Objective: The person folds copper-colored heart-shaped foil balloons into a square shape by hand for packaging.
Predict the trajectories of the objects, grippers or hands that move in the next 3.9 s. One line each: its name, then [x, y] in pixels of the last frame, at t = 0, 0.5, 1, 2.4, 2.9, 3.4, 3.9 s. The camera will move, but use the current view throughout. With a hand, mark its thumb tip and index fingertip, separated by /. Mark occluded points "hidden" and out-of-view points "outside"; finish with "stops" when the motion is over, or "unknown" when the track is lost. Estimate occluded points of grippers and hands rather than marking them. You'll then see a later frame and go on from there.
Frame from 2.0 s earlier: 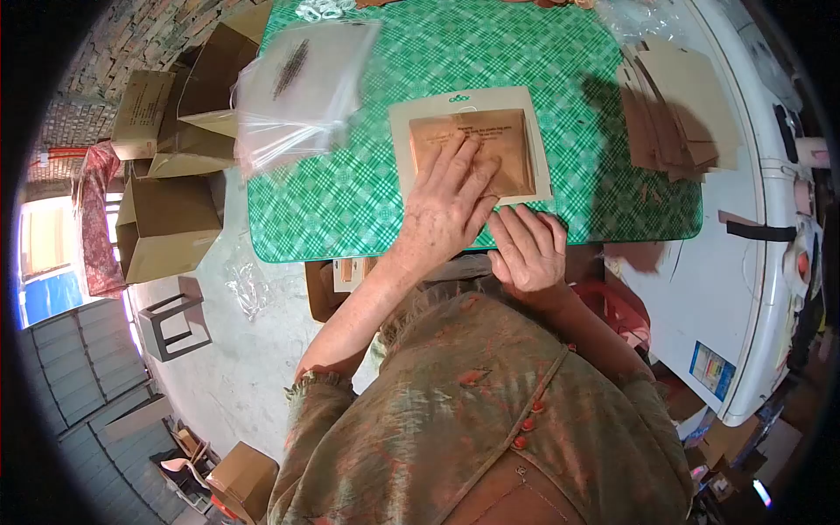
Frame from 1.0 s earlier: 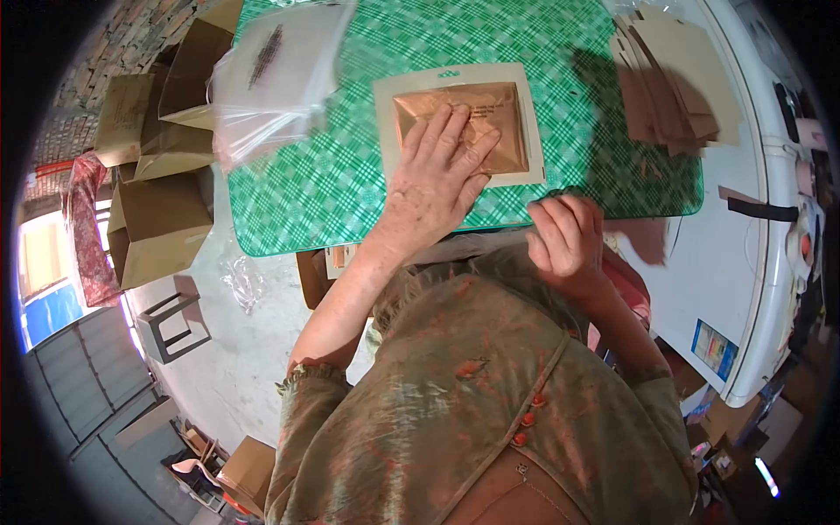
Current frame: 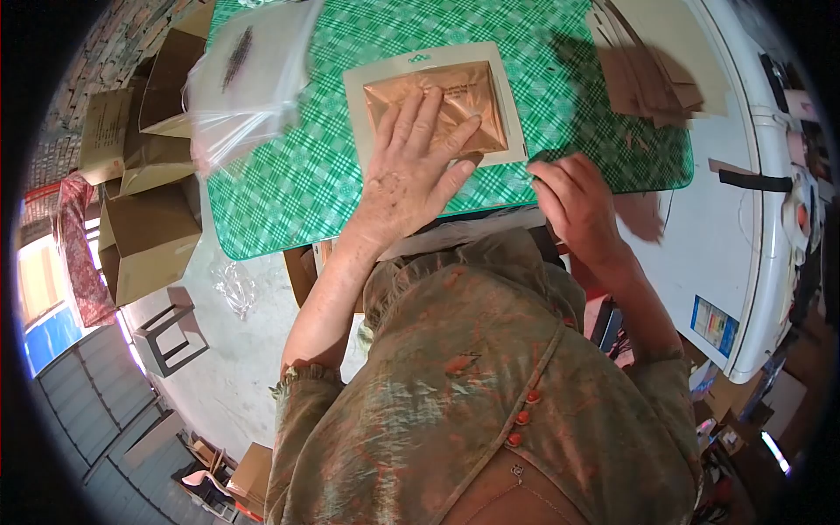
clear packet with folded copper balloon and backing card: [434, 110] [434, 114] [434, 115] [431, 141] [426, 138] [423, 137] [383, 158]
left hand: [472, 162]/[475, 119] [473, 162]/[475, 120] [458, 143]/[452, 96] [391, 215]/[391, 208] [388, 199]/[386, 187] [378, 192]/[373, 160] [354, 227]/[330, 204]
right hand: [541, 188]/[538, 175] [533, 208]/[536, 201] [459, 343]/[460, 339] [528, 187]/[530, 181] [515, 176]/[528, 177] [524, 169]/[522, 154] [495, 180]/[482, 150]

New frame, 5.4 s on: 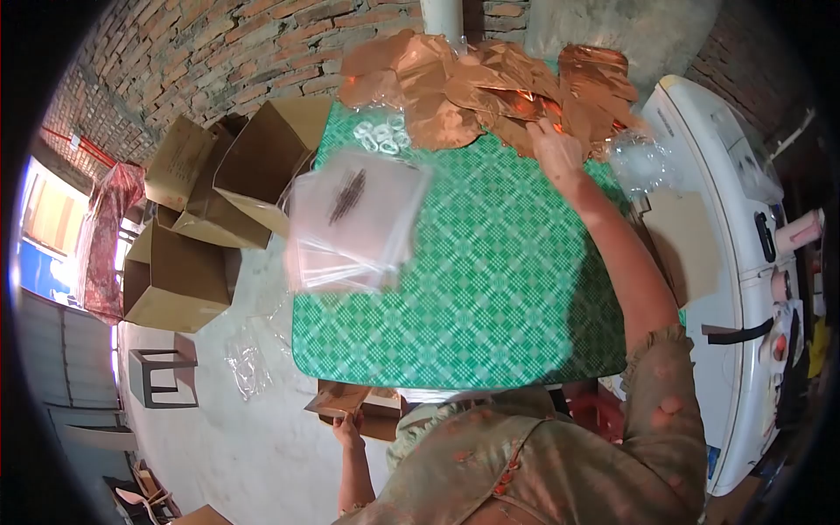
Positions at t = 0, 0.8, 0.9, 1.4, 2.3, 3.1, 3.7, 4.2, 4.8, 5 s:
copper foil balloon with triangular hole: [505, 89] [534, 88] [537, 87] [528, 104] [527, 93] [520, 82] [520, 56] [525, 10] [473, 218] [475, 243]
left hand: [347, 408]/[342, 404] [285, 382]/[282, 379] [269, 371]/[266, 367] [266, 223]/[265, 206] [512, 113]/[511, 114] [509, 98]/[513, 107] [503, 57]/[504, 62] outside [470, 299]/[473, 286] [467, 357]/[470, 335]
right hand: [536, 140]/[531, 130] [564, 77]/[573, 83] [569, 79]/[580, 80] [523, 163]/[528, 148] [512, 124]/[527, 115] [519, 100]/[528, 96] [500, 115]/[498, 96] [488, 102]/[492, 84] [523, 94]/[526, 73] [530, 110]/[527, 86]

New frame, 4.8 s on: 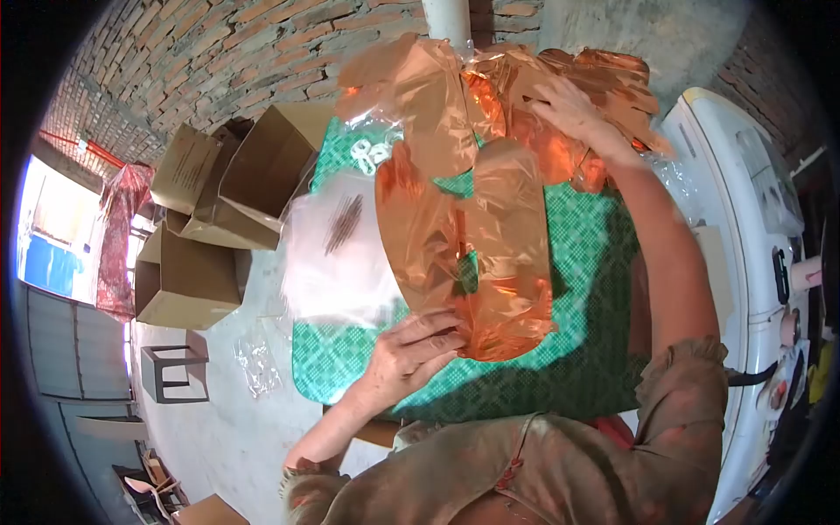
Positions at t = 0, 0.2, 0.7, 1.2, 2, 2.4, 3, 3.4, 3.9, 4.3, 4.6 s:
copper foil balloon with triangular hole: [472, 249] [475, 271] [483, 266] [480, 275] [483, 281] stops
long copper foil balloon: [433, 108] [433, 108] [433, 108] [433, 108] [423, 97] [424, 94] [423, 92] [422, 88] [427, 88] [428, 81] [422, 60]
left hand: [457, 353]/[461, 340] [454, 400]/[459, 380] [467, 374]/[453, 322] [432, 272]/[416, 219] [440, 136]/[432, 137] [437, 131]/[432, 134] [429, 123]/[431, 129] [424, 118]/[428, 124] [424, 114]/[426, 123] [410, 85]/[416, 94] [405, 53]/[413, 60]
right hand: [533, 109]/[537, 84] [540, 129]/[538, 100] [526, 274]/[531, 231] [468, 165]/[460, 154] [455, 134]/[462, 132] [453, 133]/[464, 112] [453, 126]/[468, 102] [450, 132]/[461, 116] [452, 146]/[448, 142] [447, 151]/[456, 150] [423, 123]/[424, 103]

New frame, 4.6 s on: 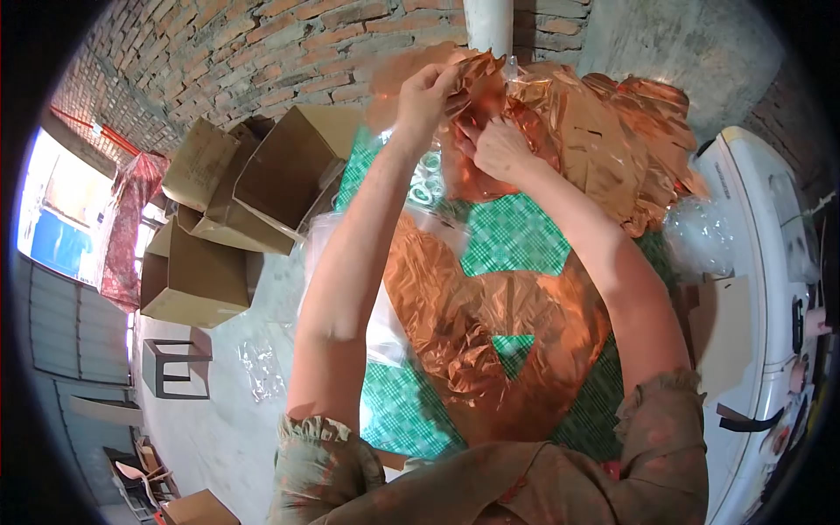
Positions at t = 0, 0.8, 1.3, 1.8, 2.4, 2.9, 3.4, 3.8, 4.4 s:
long copper foil balloon: [470, 76] [313, 7] [254, 153] [383, 172] [540, 434] [535, 447] [572, 355] [595, 330] [543, 375]
right hand: [462, 144]/[464, 122] [433, 121]/[445, 94] [429, 92]/[437, 93] [443, 22]/[404, 68] [699, 419]/[659, 345] [585, 449]/[607, 411] [577, 400]/[587, 309] [619, 307]/[614, 282] [557, 207]/[554, 194]

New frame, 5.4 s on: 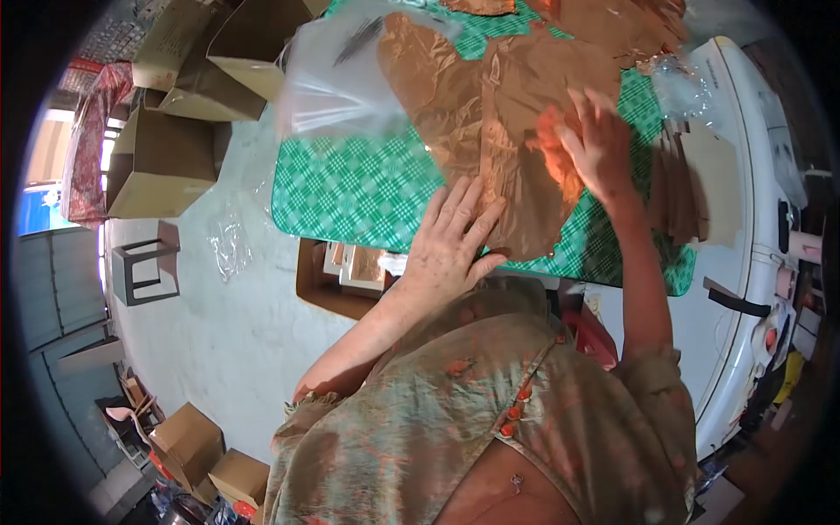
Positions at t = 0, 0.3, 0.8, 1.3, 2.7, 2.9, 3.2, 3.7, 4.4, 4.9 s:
long copper foil balloon: [532, 138] [528, 141] [521, 143] [513, 142] [531, 133] [531, 131] [532, 132] [532, 128] [525, 128] [525, 128]
left hand: [501, 260]/[501, 200] [485, 262]/[481, 204] [480, 229]/[479, 175] [453, 188]/[459, 144] [505, 187]/[511, 146] [504, 184]/[507, 142] [503, 182]/[503, 143] [508, 188]/[504, 141] [513, 197]/[505, 142] [511, 195]/[502, 146]
right hand: [558, 126]/[571, 89] [546, 197]/[572, 152] [537, 187]/[559, 139] [511, 209]/[521, 158] [490, 229]/[501, 191] [490, 229]/[500, 189] [490, 231]/[499, 185] [514, 207]/[540, 150] [548, 146]/[544, 117] [543, 140]/[545, 110]

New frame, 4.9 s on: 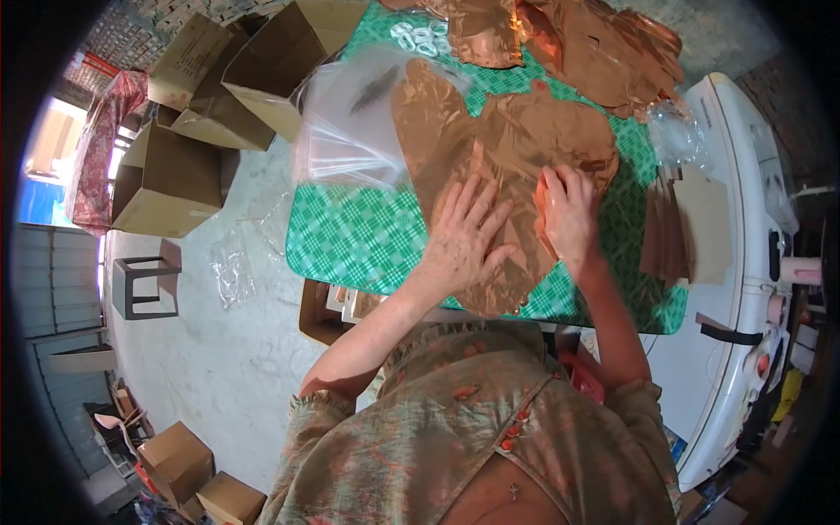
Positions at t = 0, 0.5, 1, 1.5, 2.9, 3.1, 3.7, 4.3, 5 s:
wide crinkled copper foil balloon: hidden hidden [651, 62] [651, 57] hidden hidden [539, 9] [543, 21] [543, 21]
left hand: [514, 249]/[507, 203] [510, 243]/[508, 202] [510, 246]/[512, 199] [498, 235]/[500, 200] unknown
right hand: [545, 194]/[547, 166] [523, 139]/[520, 106] [613, 78]/[611, 72] [633, 63]/[650, 74] unknown

